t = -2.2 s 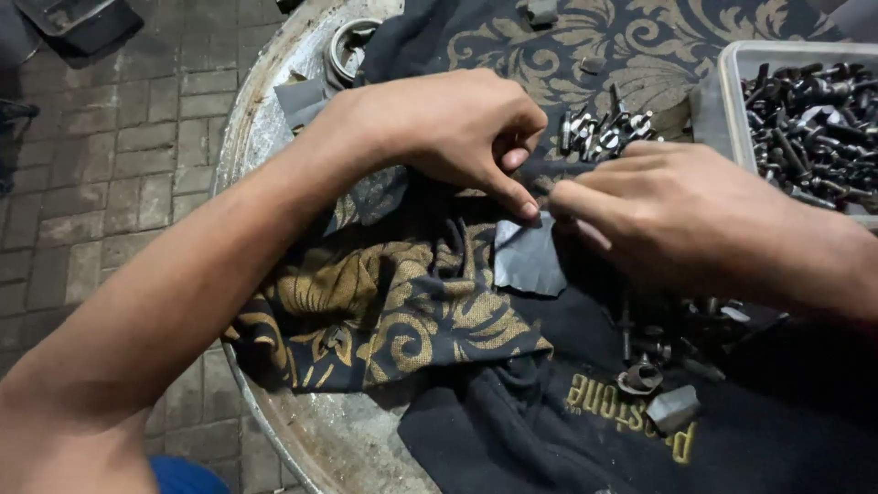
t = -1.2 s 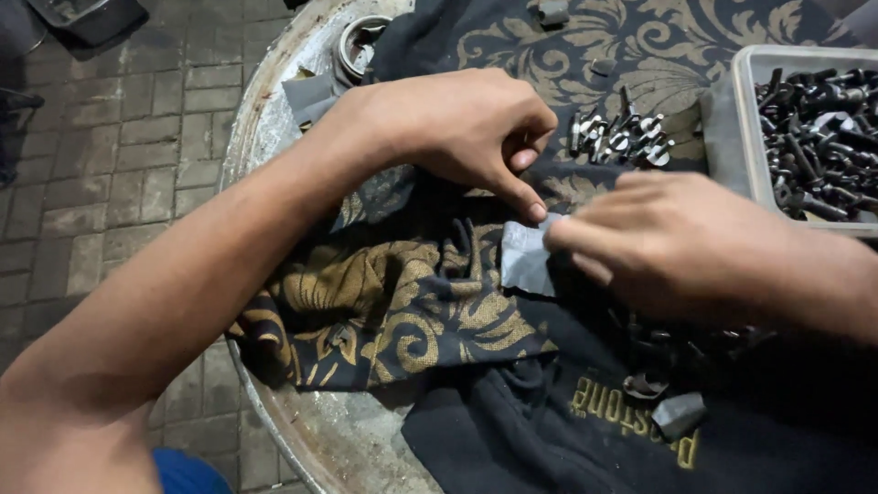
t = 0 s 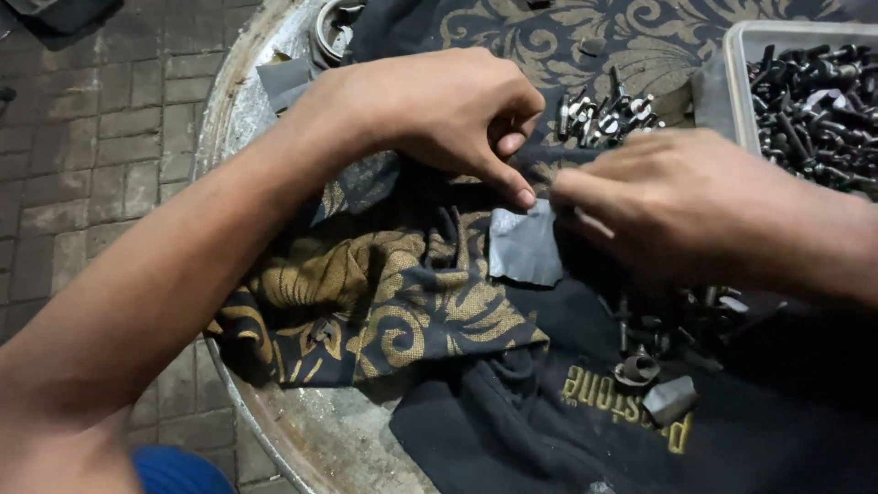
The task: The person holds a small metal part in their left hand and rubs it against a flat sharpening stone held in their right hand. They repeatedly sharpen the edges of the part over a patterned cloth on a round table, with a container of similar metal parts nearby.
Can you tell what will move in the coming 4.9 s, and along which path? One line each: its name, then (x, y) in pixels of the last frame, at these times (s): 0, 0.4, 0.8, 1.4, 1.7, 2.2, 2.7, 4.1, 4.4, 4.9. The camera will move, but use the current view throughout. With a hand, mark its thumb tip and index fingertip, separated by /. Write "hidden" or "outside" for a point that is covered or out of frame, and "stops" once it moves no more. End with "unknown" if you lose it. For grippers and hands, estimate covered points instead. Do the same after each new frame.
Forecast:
small metal bolt: (571, 215) (554, 248) (562, 221) (565, 234) (564, 243) (567, 230) (567, 223) (563, 250) (560, 245) (560, 244)
right hand: (582, 223)/(579, 207) (554, 240)/(562, 235) (567, 221)/(570, 210) (579, 226)/(583, 223) (566, 247)/(585, 244) (573, 232)/(580, 224) (568, 233)/(574, 214) (568, 254)/(576, 242) (572, 243)/(574, 237) (558, 247)/(578, 237)

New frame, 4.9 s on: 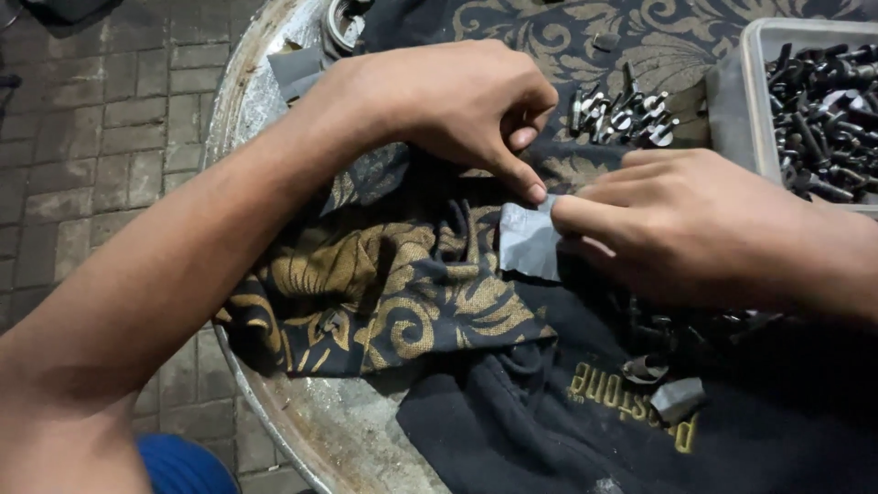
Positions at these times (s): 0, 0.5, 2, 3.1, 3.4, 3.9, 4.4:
small metal bolt: (571, 240) (572, 230) (586, 219) (617, 226) (617, 234) (586, 240) (581, 239)
right hand: (569, 243)/(590, 234) (577, 240)/(580, 225) (577, 225)/(589, 204) (574, 228)/(590, 214) (581, 237)/(593, 222) (564, 243)/(578, 234) (562, 243)/(574, 232)

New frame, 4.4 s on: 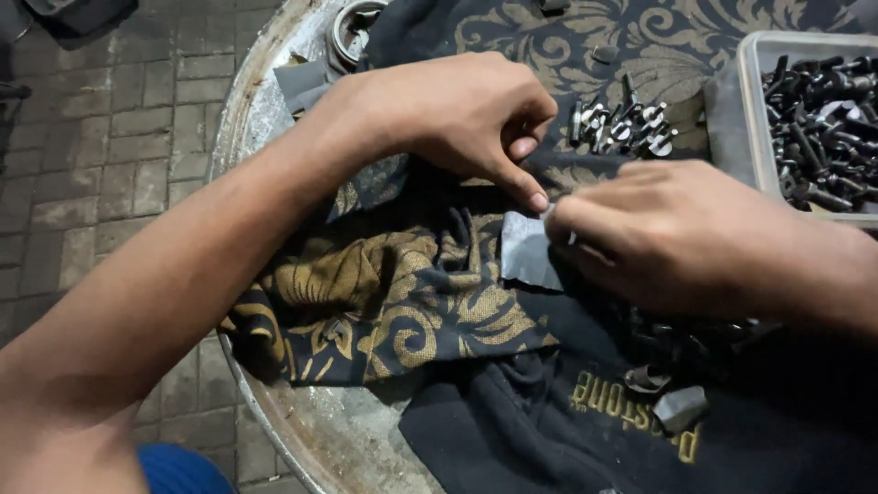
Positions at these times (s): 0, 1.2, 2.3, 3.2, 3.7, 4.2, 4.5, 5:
small metal bolt: (582, 247) (586, 218) (571, 237) (572, 229) (569, 235) (575, 219) (573, 227) (586, 206)
right hand: (563, 251)/(575, 240) (570, 238)/(580, 217) (567, 239)/(580, 233) (567, 240)/(569, 223) (568, 240)/(563, 226) (571, 226)/(580, 211) (576, 239)/(576, 222) (573, 217)/(596, 199)

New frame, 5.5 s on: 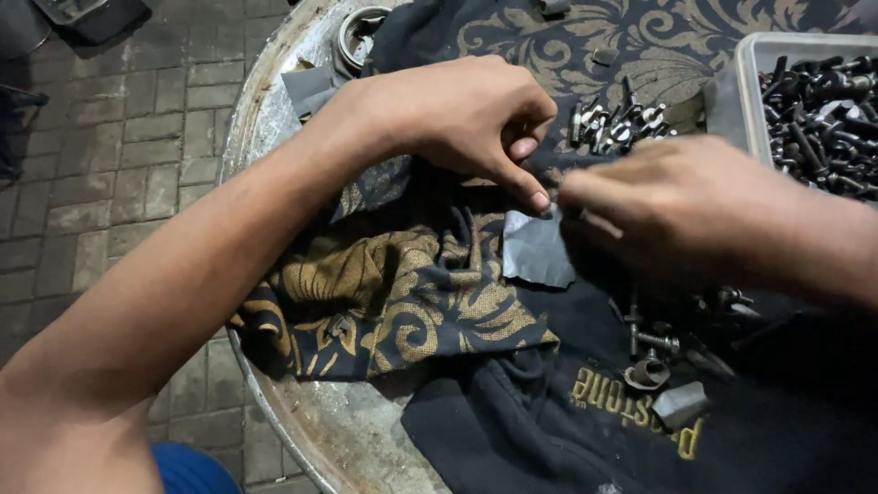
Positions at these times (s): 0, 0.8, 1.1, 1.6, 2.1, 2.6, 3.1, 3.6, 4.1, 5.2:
small metal bolt: (582, 214) (576, 232) (577, 227) (571, 237) (580, 222) (586, 210) (578, 224) (574, 238) (576, 230) (578, 222)
right hand: (587, 231)/(579, 207) (572, 248)/(576, 228) (574, 240)/(570, 221) (566, 246)/(579, 232) (577, 231)/(580, 213) (575, 222)/(599, 207) (579, 236)/(582, 218) (574, 245)/(586, 234) (581, 242)/(579, 223) (589, 229)/(580, 217)

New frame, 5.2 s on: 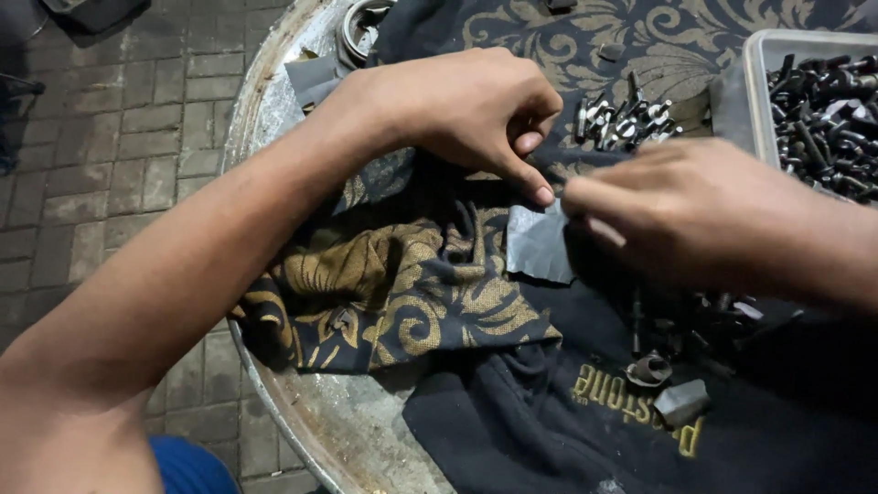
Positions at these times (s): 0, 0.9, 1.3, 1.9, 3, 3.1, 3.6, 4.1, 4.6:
small metal bolt: (582, 220) (577, 241) (587, 216) (590, 209) (592, 208) (579, 232) (585, 222) (585, 218) (586, 215)
right hand: (592, 226)/(583, 214) (581, 252)/(585, 237) (588, 225)/(593, 211) (595, 224)/(582, 197) (590, 219)/(595, 198) (586, 239)/(588, 225) (593, 228)/(591, 215) (592, 227)/(583, 206) (587, 228)/(584, 209)

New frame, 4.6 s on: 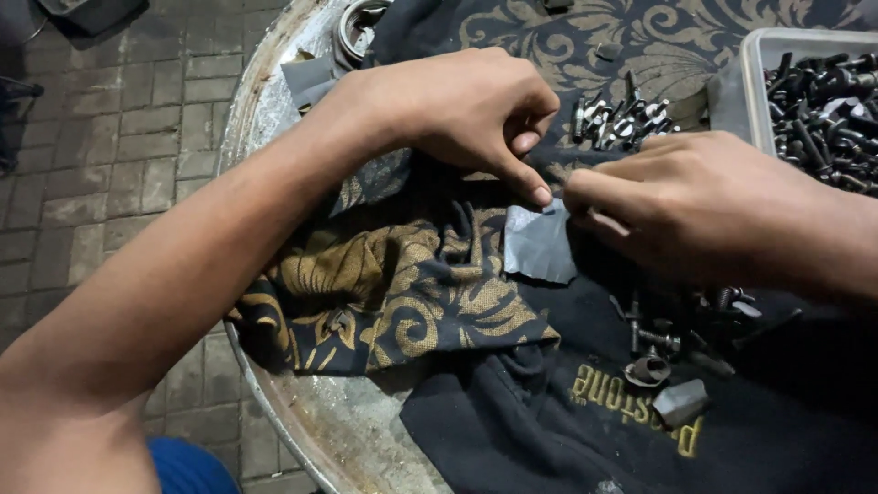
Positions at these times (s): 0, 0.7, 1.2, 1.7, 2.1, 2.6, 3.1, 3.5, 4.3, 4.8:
small metal bolt: (587, 211) (577, 235) (577, 233) (587, 222) (583, 221) (570, 234) (574, 228) (582, 217) (617, 227) (625, 224)
right hand: (588, 225)/(585, 205) (582, 244)/(588, 234) (592, 239)/(577, 223) (601, 233)/(600, 220) (591, 232)/(590, 226) (578, 232)/(583, 232) (587, 228)/(568, 216) (584, 220)/(586, 216) (588, 231)/(575, 203) (591, 228)/(582, 203)

